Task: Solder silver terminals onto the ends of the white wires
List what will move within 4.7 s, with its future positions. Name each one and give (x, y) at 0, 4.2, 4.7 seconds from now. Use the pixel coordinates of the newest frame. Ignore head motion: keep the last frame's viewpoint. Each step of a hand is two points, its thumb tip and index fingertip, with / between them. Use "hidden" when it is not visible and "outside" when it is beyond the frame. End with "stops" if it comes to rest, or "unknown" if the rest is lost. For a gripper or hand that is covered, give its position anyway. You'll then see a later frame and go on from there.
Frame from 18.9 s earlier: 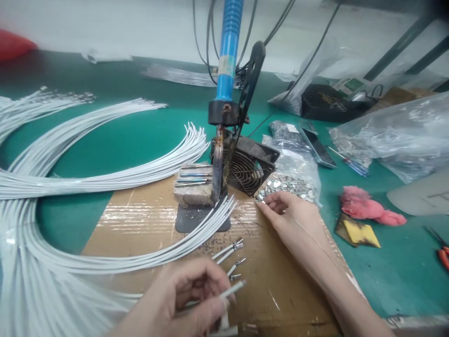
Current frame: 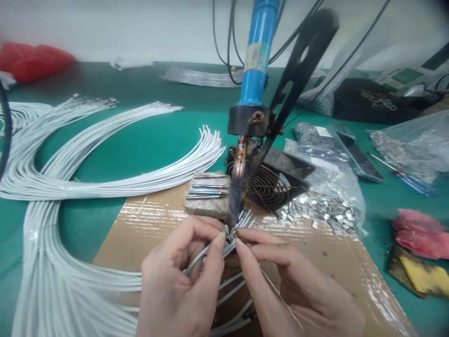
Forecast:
white wire: (199, 257) hidden (220, 307)
thin solder wire: (277, 291) (386, 330) outside
small silver terminal: (231, 236) hidden (245, 287)
right hand: (239, 247)/(237, 259) (431, 307)/(326, 301) (246, 287)/(236, 291)

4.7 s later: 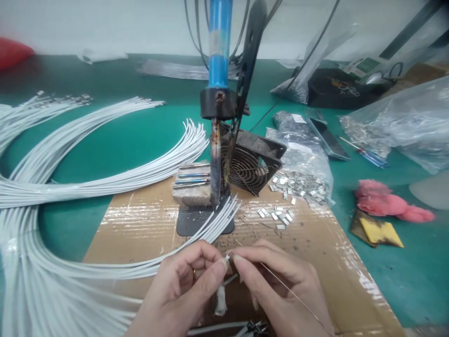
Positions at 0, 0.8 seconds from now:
left hand: (238, 251)/(226, 280) (238, 260)/(227, 279)

